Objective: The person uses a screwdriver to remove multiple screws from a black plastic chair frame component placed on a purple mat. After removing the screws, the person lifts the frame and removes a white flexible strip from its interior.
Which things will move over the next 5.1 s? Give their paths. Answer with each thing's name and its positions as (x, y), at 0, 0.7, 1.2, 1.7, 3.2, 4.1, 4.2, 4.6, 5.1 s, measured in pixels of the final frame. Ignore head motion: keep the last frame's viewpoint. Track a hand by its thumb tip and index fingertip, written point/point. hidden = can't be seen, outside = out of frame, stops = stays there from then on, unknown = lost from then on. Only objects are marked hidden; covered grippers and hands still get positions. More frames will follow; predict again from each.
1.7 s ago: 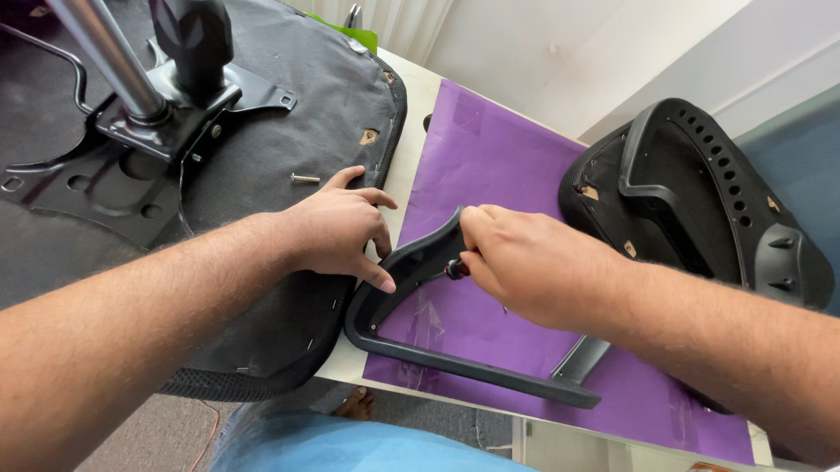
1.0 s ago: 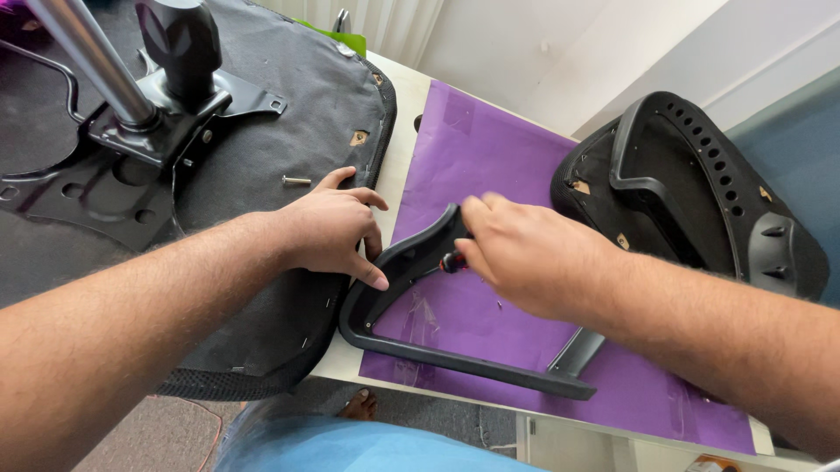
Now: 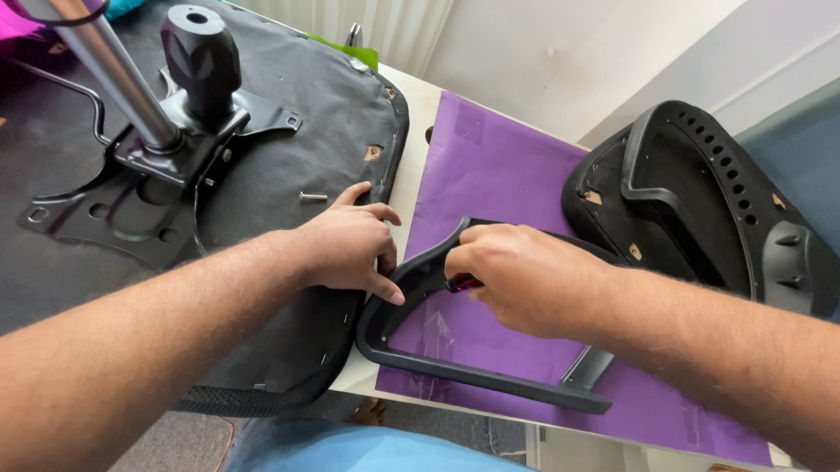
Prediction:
red and black screwdriver: (463, 282) (454, 277) (461, 280) (455, 280) (477, 263) (471, 258) (460, 271) (459, 278) (469, 275)
black plastic armrest frame: (428, 269) (424, 269) (426, 270) (425, 270) (464, 236) (464, 235) stops
left hand: (396, 308)/(372, 284) (396, 307)/(369, 285) (398, 305)/(370, 284) (397, 305)/(369, 283) (449, 301)/(461, 276) (449, 301)/(459, 278) (448, 300)/(451, 273) (441, 301)/(451, 277) (458, 306)/(479, 277)
right hand: (466, 302)/(449, 284) (451, 270)/(487, 278) (460, 297)/(466, 276) (455, 268)/(494, 276) (455, 270)/(505, 290) (464, 274)/(506, 276) (464, 270)/(498, 272) (486, 292)/(460, 270) (477, 291)/(456, 260)

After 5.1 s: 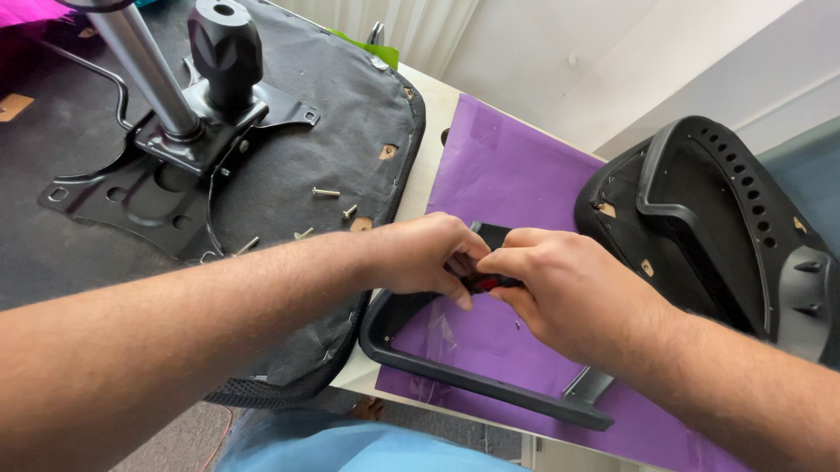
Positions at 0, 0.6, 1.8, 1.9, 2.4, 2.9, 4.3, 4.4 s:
black plastic armrest frame: (486, 236) (496, 239) (459, 258) (459, 257) (455, 264) (455, 261) (436, 276) (436, 276)
left hand: (470, 312)/(494, 285) (470, 312)/(475, 279) (464, 303)/(489, 277) (464, 302)/(484, 276) (460, 306)/(485, 273) (465, 302)/(479, 272) (351, 219)/(353, 204) (350, 215)/(353, 200)
right hand: (492, 299)/(473, 266) (490, 287)/(494, 261) (518, 299)/(470, 273) (512, 298)/(467, 274) (489, 295)/(485, 270) (474, 308)/(470, 252) (476, 279)/(490, 261) (481, 277)/(491, 260)

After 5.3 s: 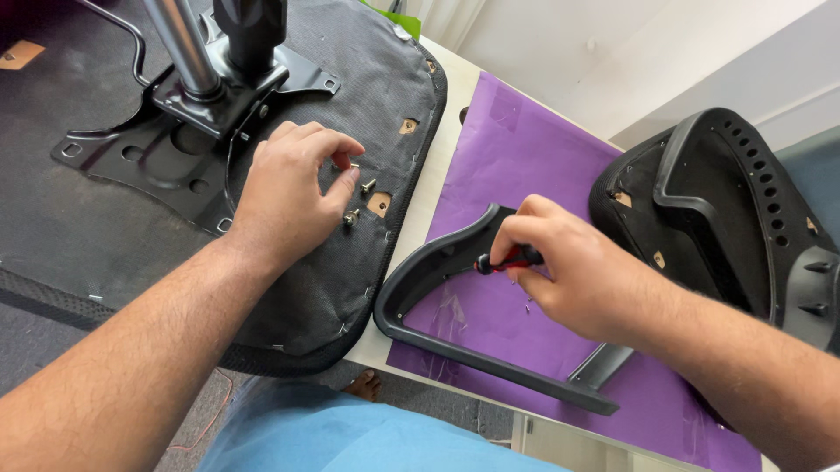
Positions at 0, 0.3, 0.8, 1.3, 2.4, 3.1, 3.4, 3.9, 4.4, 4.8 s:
red and black screwdriver: (496, 262) (493, 261) (509, 275) (532, 276) (555, 289) (592, 312) (602, 326) (618, 356) (629, 382) (634, 409)
black plastic armrest frame: (453, 254) (453, 254) (467, 246) (485, 244) (481, 244) (507, 256) (510, 256) (526, 265) (586, 266) (521, 270)
left hand: (356, 168)/(358, 154) (417, 248)/(414, 209) (431, 254)/(431, 256) (467, 260)/(451, 259) (448, 265)/(452, 246) (453, 302)/(467, 288) (457, 298)/(452, 291) (453, 291)/(454, 282) (554, 292)/(554, 286) (473, 281)/(458, 262)
right hand: (500, 276)/(493, 264) (506, 265)/(503, 247) (511, 272)/(523, 261) (536, 264)/(550, 252) (557, 306)/(551, 285) (592, 323)/(587, 310) (603, 335)/(598, 323) (624, 363)/(618, 350) (638, 390)/(632, 378) (646, 423)/(639, 401)

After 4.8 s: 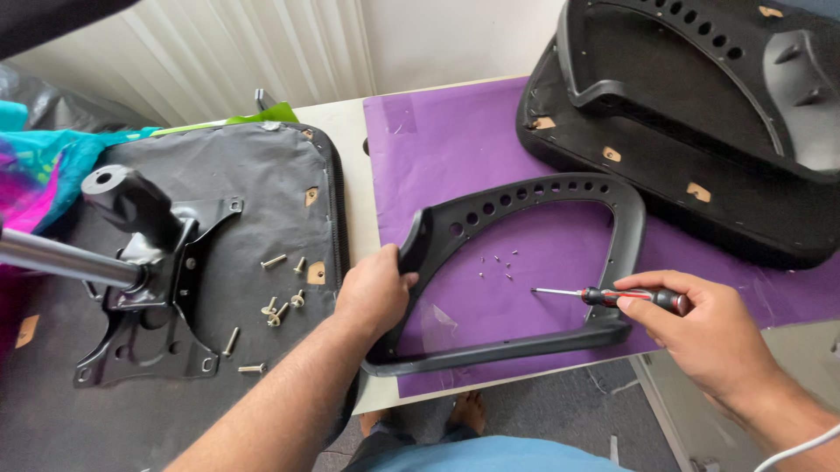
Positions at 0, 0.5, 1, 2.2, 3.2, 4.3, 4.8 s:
red and black screwdriver: (612, 298) (615, 297) (578, 276) (407, 279) (408, 275) (386, 265) (388, 265)
black plastic armrest frame: (434, 244) (443, 222) (437, 212) (416, 238) (413, 234) (404, 233) (405, 232)
left hand: (415, 275)/(396, 266) (427, 229)/(417, 214) (386, 217)/(405, 248) (381, 242)/(388, 296) (373, 237)/(380, 291) stops
right hand: (625, 306)/(615, 287) (629, 309)/(619, 291) (594, 285)/(581, 268) (409, 279)/(417, 266) (411, 268)/(422, 259) (388, 259)/(395, 247) (391, 258)/(400, 247)

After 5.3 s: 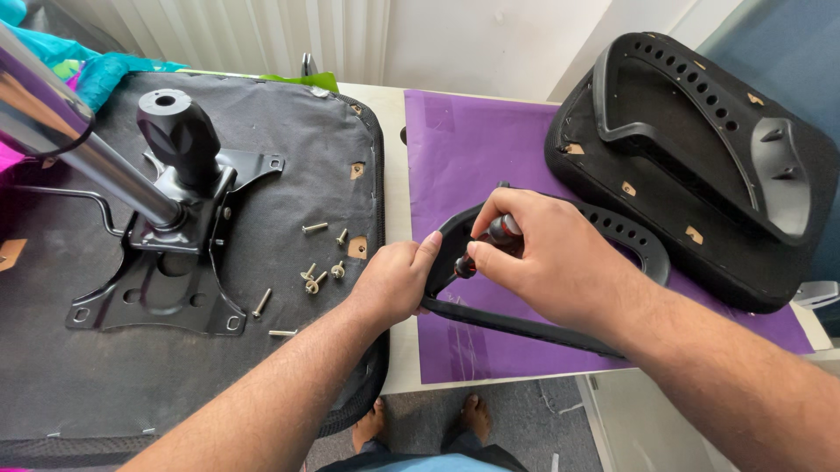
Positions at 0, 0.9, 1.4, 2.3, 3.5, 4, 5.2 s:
red and black screwdriver: (472, 260) (460, 248) (464, 243) (473, 248) (469, 249) (474, 245) (472, 256)
black plastic armrest frame: (458, 236) (436, 263) (445, 241) (452, 237) (449, 243) stops
right hand: (473, 250)/(480, 241) (472, 264)/(465, 258) (468, 241)/(472, 222) (468, 218)/(499, 223) (468, 228)/(500, 223) (480, 266)/(456, 245) (464, 245)/(480, 220)

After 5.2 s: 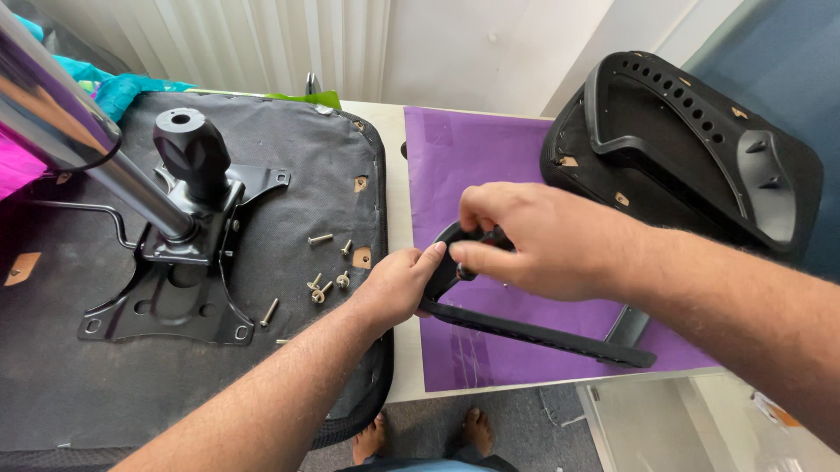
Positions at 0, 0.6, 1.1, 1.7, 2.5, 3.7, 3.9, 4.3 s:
red and black screwdriver: (470, 266) (473, 259) (469, 252) (471, 262) (473, 257) (462, 260) (461, 254) (453, 262)
right hand: (463, 255)/(477, 232) (467, 277)/(462, 260) (470, 263)/(464, 260) (481, 276)/(464, 275) (474, 237)/(507, 241) (474, 251)/(497, 236) (446, 253)/(450, 229) (443, 267)/(452, 237)

